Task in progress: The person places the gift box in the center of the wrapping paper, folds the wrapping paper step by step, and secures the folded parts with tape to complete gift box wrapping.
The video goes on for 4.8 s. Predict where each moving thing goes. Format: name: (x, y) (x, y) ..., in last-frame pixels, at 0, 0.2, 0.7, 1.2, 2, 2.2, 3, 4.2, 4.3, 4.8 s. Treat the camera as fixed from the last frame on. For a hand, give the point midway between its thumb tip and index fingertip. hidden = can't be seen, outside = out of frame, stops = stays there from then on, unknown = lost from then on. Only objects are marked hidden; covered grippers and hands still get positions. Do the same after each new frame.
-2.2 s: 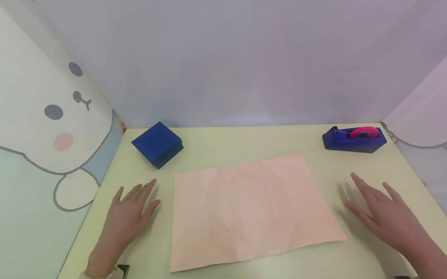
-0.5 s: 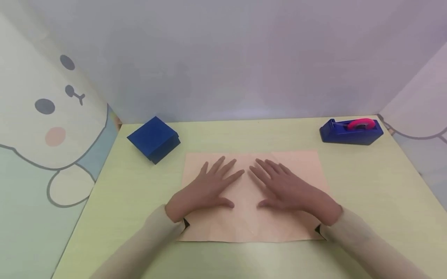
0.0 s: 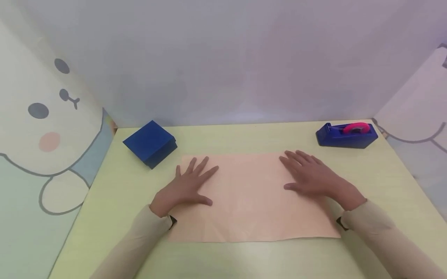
blue gift box: (150, 144) (150, 144) (150, 144) (150, 144) (150, 144) (150, 144) (150, 144) (156, 138) (159, 136) (196, 140)
left hand: (215, 187) (214, 186) (213, 186) (218, 216) (169, 178) (151, 172) (125, 155) (138, 146) (140, 144) (174, 145)
right hand: (285, 173) (277, 181) (276, 214) (295, 216) (270, 187) (244, 175) (191, 146) (176, 134) (180, 134) (219, 148)

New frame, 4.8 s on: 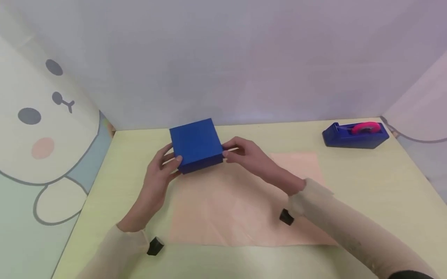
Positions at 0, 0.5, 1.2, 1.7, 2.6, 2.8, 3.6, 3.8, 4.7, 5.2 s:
blue gift box: (197, 145) (240, 172) (254, 187) (257, 177) stops
peach and gray-green wrapping paper: (250, 197) (250, 197) (250, 197) (254, 186) stops
left hand: (174, 150) (219, 176) (232, 190) (236, 180) (237, 179) (237, 178) (242, 180) stops
right hand: (222, 152) (267, 188) (279, 209) (282, 196) (283, 195) (283, 196) (332, 173) (330, 174) (310, 160) (325, 167)

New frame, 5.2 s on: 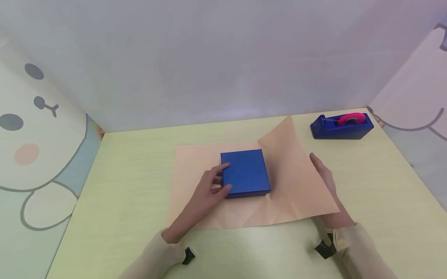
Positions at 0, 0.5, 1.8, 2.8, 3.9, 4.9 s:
left hand: (231, 176) (231, 176) (233, 174) (237, 172) (179, 171) (173, 180)
right hand: (312, 160) (281, 164) unknown

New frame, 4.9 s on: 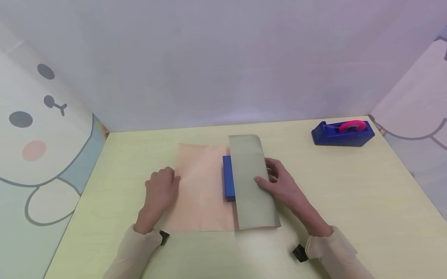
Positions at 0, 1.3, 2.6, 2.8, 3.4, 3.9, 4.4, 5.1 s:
left hand: (174, 180) (220, 160) (253, 166) (252, 165) (236, 150) (219, 139) (217, 139) (219, 167)
right hand: (261, 168) (259, 170) (261, 170) (261, 168) (255, 178) (253, 182) (254, 183) (258, 171)

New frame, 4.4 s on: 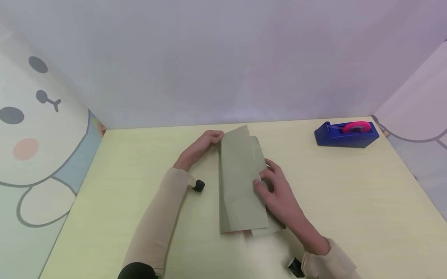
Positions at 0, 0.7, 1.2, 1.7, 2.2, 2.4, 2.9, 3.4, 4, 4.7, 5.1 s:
left hand: (219, 138) (221, 168) (228, 171) (235, 172) (248, 180) (249, 182) (253, 184) (252, 184) (250, 184) (241, 176) (244, 178)
right hand: (257, 185) (262, 173) (265, 171) (264, 172) (264, 176) (266, 173) (264, 176) (263, 176) (263, 177) (261, 175) (259, 177)

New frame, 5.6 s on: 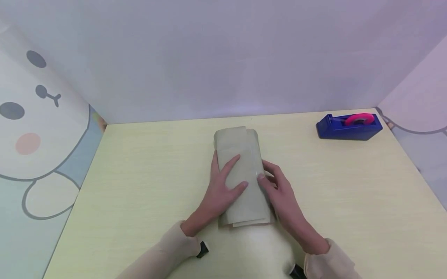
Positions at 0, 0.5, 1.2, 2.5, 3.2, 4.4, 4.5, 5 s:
left hand: (244, 170) (246, 174) (253, 178) (252, 177) (247, 174) (229, 159) stops
right hand: (260, 169) (259, 169) (260, 171) (253, 161) (252, 163) (257, 164) stops

